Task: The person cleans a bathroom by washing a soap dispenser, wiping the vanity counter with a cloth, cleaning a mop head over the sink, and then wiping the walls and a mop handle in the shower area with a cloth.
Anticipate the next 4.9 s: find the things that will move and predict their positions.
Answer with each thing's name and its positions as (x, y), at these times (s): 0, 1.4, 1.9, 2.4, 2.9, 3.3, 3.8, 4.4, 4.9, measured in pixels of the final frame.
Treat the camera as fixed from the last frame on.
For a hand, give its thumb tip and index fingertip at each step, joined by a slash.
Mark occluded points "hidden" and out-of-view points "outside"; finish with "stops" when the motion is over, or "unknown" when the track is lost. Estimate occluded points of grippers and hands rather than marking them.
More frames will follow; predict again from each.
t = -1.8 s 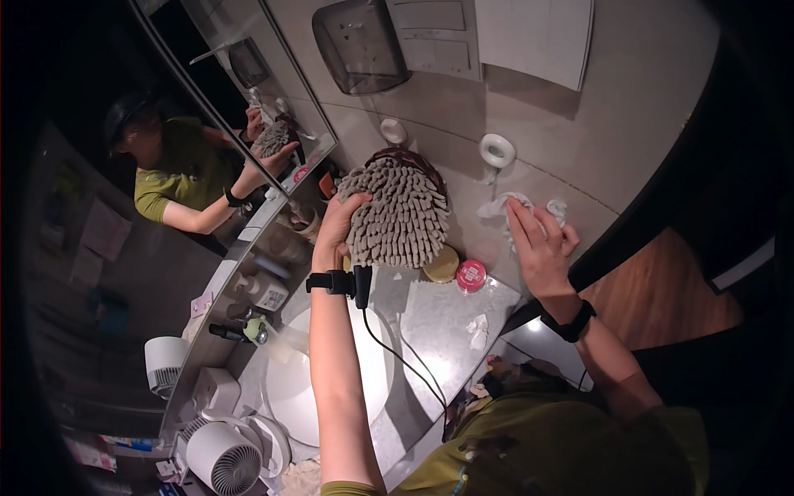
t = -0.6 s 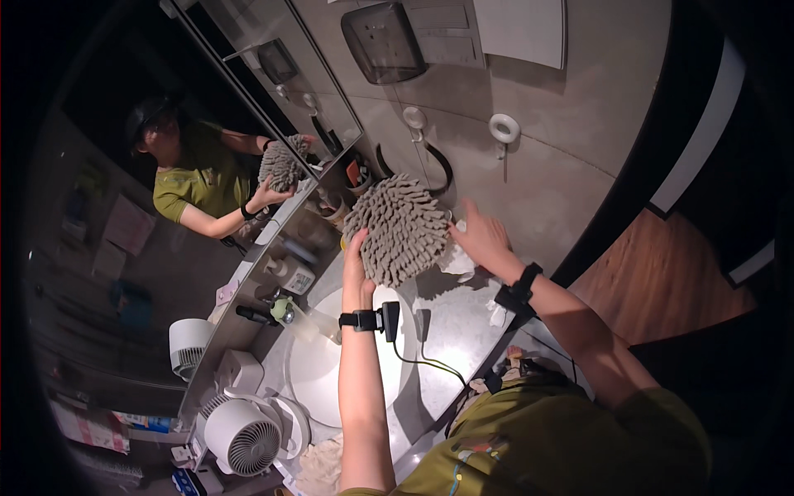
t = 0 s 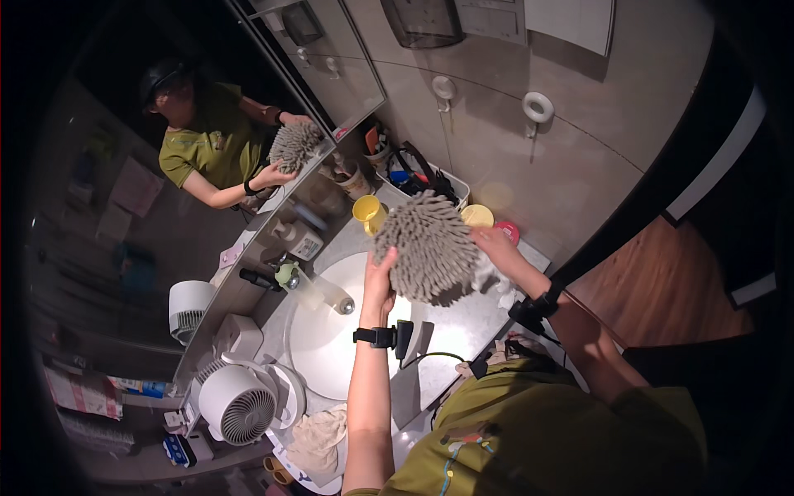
grey chenille hand towel ball: (427, 247) (511, 288) (526, 279) (512, 289) (522, 238) (522, 232) (515, 205) (510, 195) (514, 202)
white cleaning wipe: (489, 273) (534, 243) (542, 266) (551, 295) (553, 291) (555, 288) (557, 284) (587, 172) (550, 261)
small white tissue scrap: (506, 298) (506, 298) (506, 298) (506, 298) (506, 298) (506, 298) (506, 298) (506, 298) (477, 317)
dark patterned headband: (419, 167) (433, 120) (444, 125) stops
left hand: (394, 245)/(389, 234) (384, 102)/(394, 112) (390, 118)/(412, 137) (524, 210)/(522, 216) (502, 138)/(499, 136) (506, 137)/(508, 133) (548, 245)/(538, 182) (504, 239)/(515, 200) (504, 312)/(511, 305)
right hand: (470, 232)/(468, 229) (540, 300)/(520, 277) (551, 293)/(536, 273) (544, 309)/(539, 291) (541, 258)/(532, 237) (544, 247)/(535, 229) (553, 276)/(558, 275) (574, 197)/(557, 163) (535, 278)/(531, 259)

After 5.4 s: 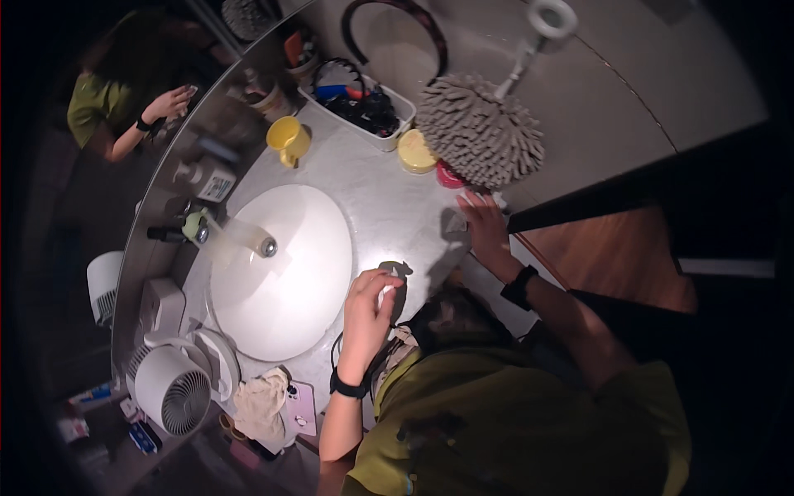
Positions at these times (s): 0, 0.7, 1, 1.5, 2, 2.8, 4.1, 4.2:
white cleaning wipe: (478, 205) (337, 162) (362, 247) (362, 333) (403, 277) (266, 405) (380, 210) (389, 202)
small white tissue scrap: (390, 284) (310, 416) (300, 420) (313, 440) hidden hidden hidden hidden
pink smartphone: (301, 408) (301, 408) (301, 408) (301, 408) (305, 383) (286, 468) (273, 418) (273, 417)
beige cloth: (263, 408) (263, 408) (263, 408) (263, 408) (263, 408) (271, 391) (403, 203) (414, 197)
left hand: (389, 288)/(395, 280) (307, 405)/(306, 400) (296, 410)/(296, 408) (309, 441)/(305, 435) (321, 399)/(283, 389) (304, 475)/(279, 470) (288, 421)/(272, 430) (288, 420)/(272, 428)
right hand: (460, 221)/(454, 200) (341, 168)/(322, 152) (366, 263)/(346, 246) (374, 344)/(351, 345) (404, 283)/(375, 272) (277, 417)/(263, 413) (364, 216)/(364, 199) (377, 215)/(381, 192)

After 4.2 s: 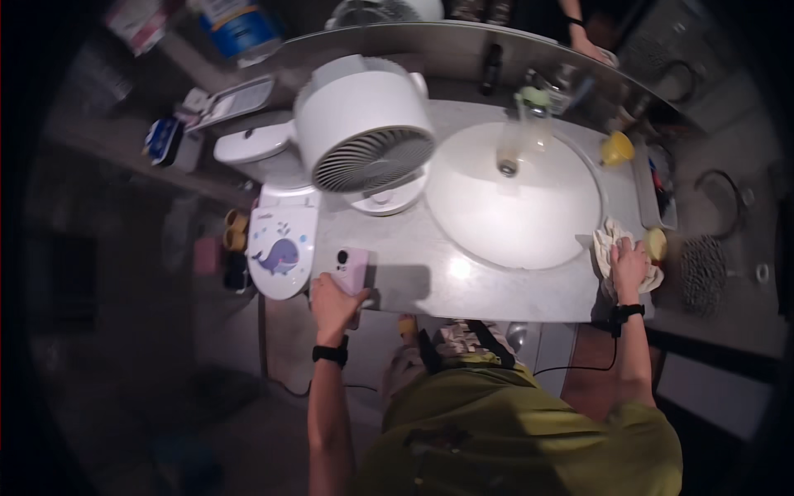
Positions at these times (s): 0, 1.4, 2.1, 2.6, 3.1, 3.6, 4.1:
white cleaning wipe: (620, 246) (364, 247) (512, 286) (342, 298) (552, 280) (434, 203) (439, 229)
pink smartphone: (350, 274) (260, 318) (276, 286) (267, 282) (345, 257) (336, 252) (310, 260)
left hand: (364, 292)/(331, 281) (279, 333)/(257, 323) (292, 307)/(269, 288) (286, 299)/(263, 287) (368, 275)/(333, 264) (362, 238)/(335, 232) (369, 197)/(349, 175)
right hand: (609, 244)/(620, 235) (341, 273)/(346, 239) (491, 292)/(498, 264) (361, 314)/(337, 293) (544, 292)/(549, 273) (432, 191)/(444, 179) (443, 184)/(449, 185)

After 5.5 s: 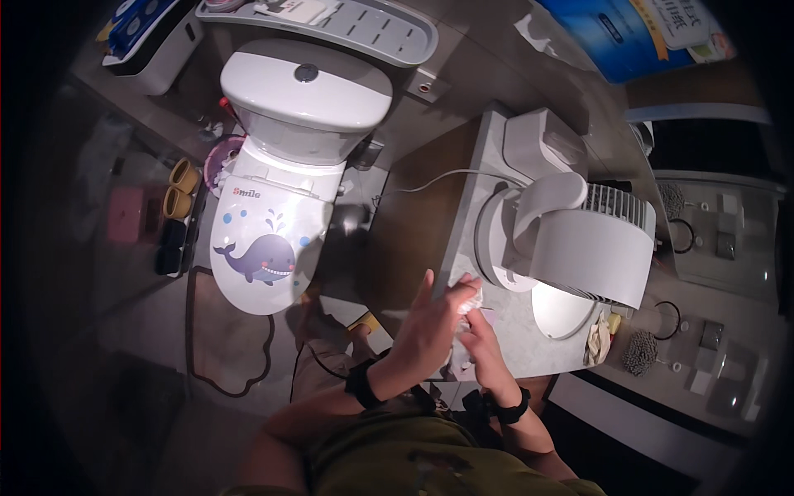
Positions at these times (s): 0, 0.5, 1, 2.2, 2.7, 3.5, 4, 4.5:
white cleaning wipe: (469, 295) (428, 311) (390, 336) (348, 369) (232, 442) (134, 484) hidden hidden
left hand: (459, 308)/(469, 284) (430, 315)/(424, 276) (274, 235)/(286, 238) (230, 339)/(230, 329) (238, 450)/(212, 419) (135, 490)/(131, 482) (131, 492)/(129, 493) (129, 489)/(128, 486)
right hand: (457, 329)/(451, 302) (425, 315)/(424, 304) (374, 334)/(389, 290) (351, 383)/(343, 348) (217, 445)/(204, 432) (123, 478)/(121, 473) unknown

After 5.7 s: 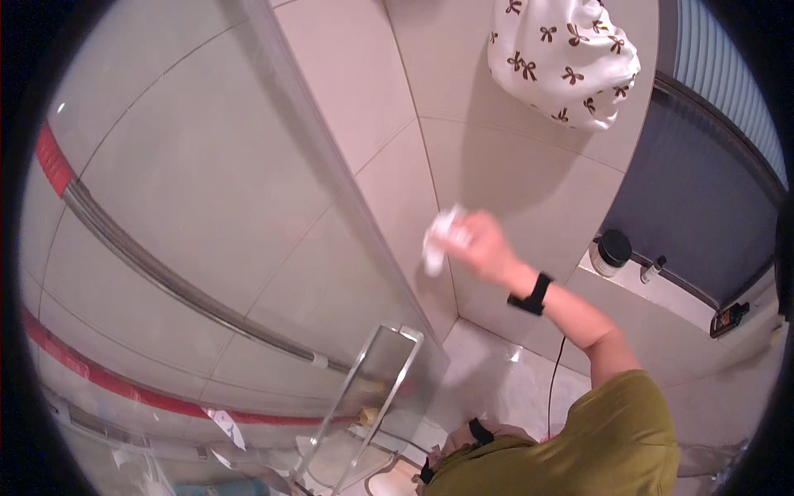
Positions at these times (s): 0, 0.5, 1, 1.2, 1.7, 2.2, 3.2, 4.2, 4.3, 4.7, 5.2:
white cleaning wipe: (443, 238) (444, 139) (261, 188) (267, 132) (304, 216) (305, 228) outside (183, 238) (255, 285) (257, 231) (295, 168)
glass shower door with metal handle: (217, 248) (217, 248) (217, 248) (139, 248) (164, 346) (140, 370) hidden hidden hidden hidden outside
left hand: outside/(320, 495) outside (339, 484)/(320, 495) (396, 428)/(369, 432) (422, 366)/(404, 369) (466, 420)/(451, 420) outside outside outside outside outside
right hand: (455, 247)/(442, 239) (444, 149)/(435, 135) (285, 140)/(263, 145) (285, 129)/(262, 101) (322, 210)/(288, 218) (321, 232)/(292, 229) outside (197, 225)/(164, 230) (259, 266)/(237, 280) (283, 249)/(261, 241) (302, 203)/(285, 182)

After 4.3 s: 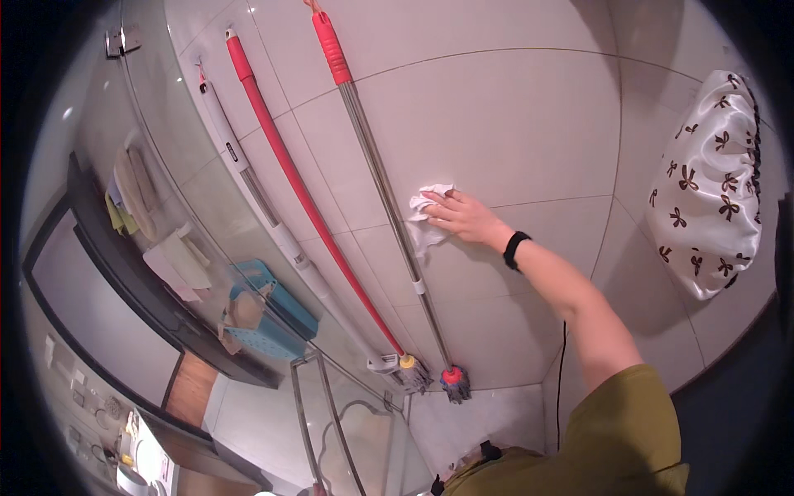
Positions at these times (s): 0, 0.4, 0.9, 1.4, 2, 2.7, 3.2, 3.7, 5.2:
white cleaning wipe: (429, 213) (458, 187) (506, 169) (551, 207) (464, 287) (508, 343) (515, 414) (503, 412) hidden
glass shower door with metal handle: (186, 310) (210, 321) (272, 351) (305, 350) (305, 368) (304, 415) (333, 456) (310, 481) (173, 388)
left hand: outside/(325, 491) outside/(319, 495) outside outside/(318, 489) outside outside outside outside outside
right hand: (441, 206)/(422, 202) (464, 210)/(455, 195) (496, 194)/(493, 173) (540, 222)/(533, 205) (481, 287)/(465, 279) (504, 357)/(499, 354) (517, 416)/(513, 412) (506, 417)/(501, 406) (509, 456)/(516, 455)

